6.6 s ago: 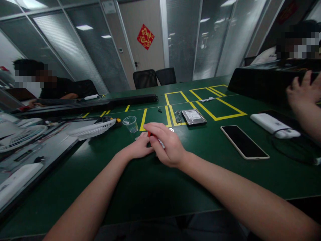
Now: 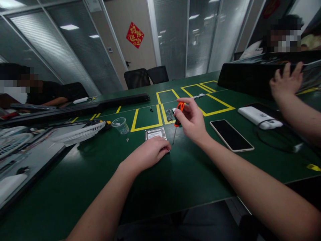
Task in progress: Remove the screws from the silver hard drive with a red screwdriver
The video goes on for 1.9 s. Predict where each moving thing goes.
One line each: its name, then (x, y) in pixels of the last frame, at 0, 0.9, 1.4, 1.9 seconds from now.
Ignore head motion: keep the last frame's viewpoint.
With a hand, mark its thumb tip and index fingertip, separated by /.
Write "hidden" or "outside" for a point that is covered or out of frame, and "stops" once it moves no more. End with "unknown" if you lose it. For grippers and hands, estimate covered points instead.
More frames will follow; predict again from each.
red and black screwdriver: (178, 120) (172, 126) stops
right hand: (175, 110)/(176, 103) (168, 119)/(168, 111) stops

